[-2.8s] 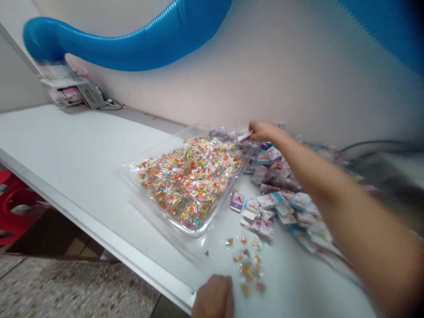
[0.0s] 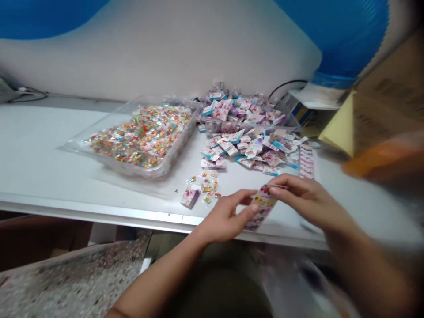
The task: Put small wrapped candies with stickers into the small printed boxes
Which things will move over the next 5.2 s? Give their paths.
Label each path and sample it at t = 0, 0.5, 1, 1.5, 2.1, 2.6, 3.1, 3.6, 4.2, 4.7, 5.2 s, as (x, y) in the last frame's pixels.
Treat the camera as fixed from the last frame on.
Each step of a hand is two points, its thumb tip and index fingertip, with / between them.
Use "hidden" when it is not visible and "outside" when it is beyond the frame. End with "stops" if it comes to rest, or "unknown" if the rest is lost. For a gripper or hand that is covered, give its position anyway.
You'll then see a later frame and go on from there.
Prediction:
small purple printed box: (190, 197) (190, 197) (190, 197) (190, 197) (190, 197) (192, 198) (203, 202) (205, 207) (193, 202) (198, 200) (200, 201)
colorful sticker sheet: (261, 208) (216, 235) (213, 223) (212, 225) (208, 220) (219, 205) (213, 194) (212, 201) hidden hidden hidden
small clear candy packet: (193, 179) (193, 179) (193, 179) (193, 179) (193, 179) (193, 179) (193, 179) (193, 179) (194, 180) (198, 197) (198, 192)
left hand: (261, 210)/(260, 206) (225, 209)/(224, 215) (220, 212)/(219, 217) (215, 224)/(216, 221) (208, 213)/(210, 219) (200, 196)/(192, 191) (201, 210)/(202, 194) (209, 214)/(212, 203) (191, 211)/(189, 200) (196, 206)/(194, 196) (198, 208)/(192, 194)
right hand: (269, 192)/(266, 195) (229, 206)/(230, 209) (222, 202)/(221, 204) (217, 213)/(213, 209) (214, 217)/(218, 206) (221, 205)/(223, 206) (218, 192)/(220, 188) (216, 201)/(219, 199) (195, 180)/(192, 180) (199, 197)/(199, 196) (203, 196)/(198, 191)

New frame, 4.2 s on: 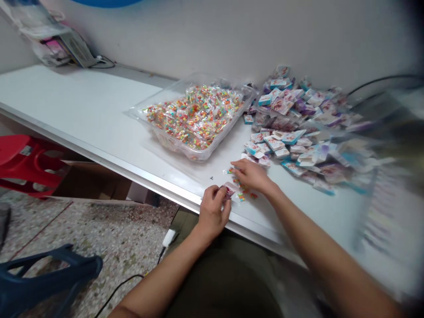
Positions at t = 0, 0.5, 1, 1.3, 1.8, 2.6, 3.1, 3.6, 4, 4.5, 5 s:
small clear candy packet: (231, 170) (237, 188) (237, 184) hidden hidden hidden hidden hidden hidden hidden hidden
left hand: (227, 200)/(228, 190) (233, 198)/(234, 187) (235, 200)/(234, 185) (232, 203)/(232, 189) (232, 205)/(229, 191) (229, 193)/(226, 191) (227, 190)/(228, 188) (230, 190)/(229, 189) stops
right hand: (235, 171)/(230, 169) (241, 190)/(240, 188) (244, 190)/(239, 183) (234, 195)/(236, 198) (231, 194)/(230, 192) (231, 196)/(229, 188) (233, 196)/(226, 188) (236, 204)/(233, 186) (241, 204)/(234, 192) (239, 204)/(232, 199) (235, 207)/(231, 191)

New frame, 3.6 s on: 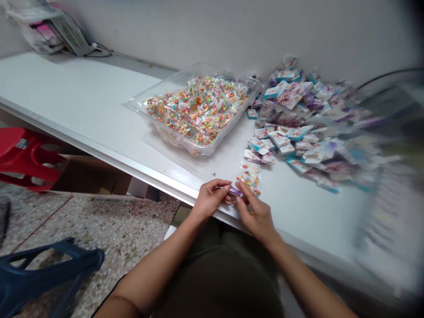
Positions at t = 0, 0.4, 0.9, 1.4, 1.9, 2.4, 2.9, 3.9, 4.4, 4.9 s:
small purple printed box: (234, 192) (234, 191) (232, 192) (234, 193) (236, 190) (246, 197) (248, 197) (234, 195) (242, 205) (240, 204)
left hand: (235, 187)/(232, 185) (233, 186)/(232, 185) (233, 186)/(232, 185) (235, 186)/(233, 185) (237, 186)/(234, 184) (243, 194)/(245, 190) (241, 197)/(249, 190) (240, 203)/(233, 181) (243, 214)/(246, 193) (241, 211)/(243, 194)
right hand: (239, 200)/(237, 183) (245, 200)/(238, 188) (243, 200)/(236, 196) (238, 203)/(235, 187) (241, 200)/(236, 185) (255, 201)/(245, 189) (257, 205)/(247, 190) (250, 209)/(244, 199) (250, 201)/(241, 196) (244, 196)/(242, 189)

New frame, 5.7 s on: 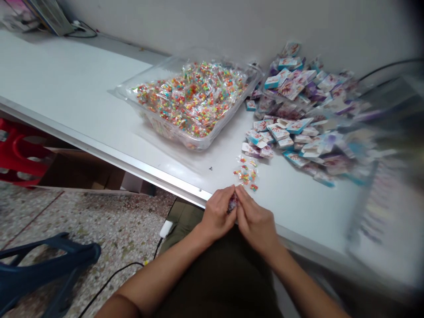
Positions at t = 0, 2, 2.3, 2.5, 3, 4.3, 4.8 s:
colorful sticker sheet: hidden hidden (388, 211) (373, 211) (258, 226) (253, 217) (248, 215)
left hand: (238, 206)/(239, 188) (231, 177)/(217, 164) (234, 177)/(225, 165) (332, 228)/(319, 184) (270, 205)/(263, 211) (259, 218)/(256, 220) (250, 198)/(247, 205)

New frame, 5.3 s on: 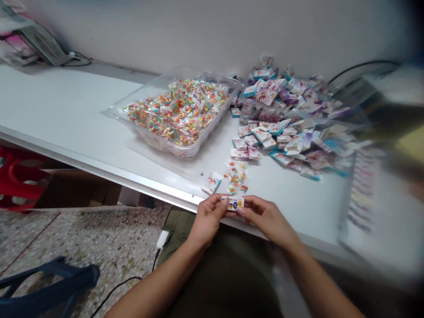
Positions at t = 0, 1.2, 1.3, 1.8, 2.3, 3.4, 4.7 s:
small teal and white printed box: (212, 184) (230, 195) (232, 196) (220, 194) (221, 192) (228, 193) (223, 198)
colorful sticker sheet: (233, 204) (242, 196) (242, 194) hidden hidden hidden hidden
small clear candy packet: (231, 164) (231, 164) (231, 164) (231, 164) (231, 161) (230, 185) hidden
left hand: (233, 198)/(234, 199) (229, 203)/(237, 188) (231, 204)/(239, 190) (223, 204)/(230, 190) (223, 201)/(226, 187) (227, 200)/(230, 185) (224, 201)/(223, 187)
right hand: (238, 207)/(235, 202) (247, 194)/(248, 200) (245, 195)/(248, 195) (230, 194)/(239, 198) (230, 160)/(229, 161) (235, 190)/(229, 184) (231, 195)/(222, 192)

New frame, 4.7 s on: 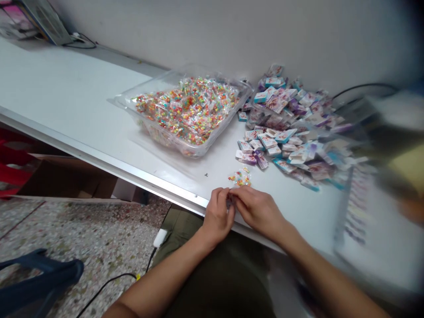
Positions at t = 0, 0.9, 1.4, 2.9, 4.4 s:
small teal and white printed box: (230, 201) (221, 202) (229, 202) (258, 131) hidden
left hand: (230, 204)/(231, 189) (225, 201)/(218, 200) (227, 199)/(224, 197) (223, 188)/(217, 185) (272, 204)/(266, 183)
right hand: (239, 198)/(229, 194) (223, 205)/(224, 205) (232, 202)/(228, 196) (265, 157)/(257, 150) unknown

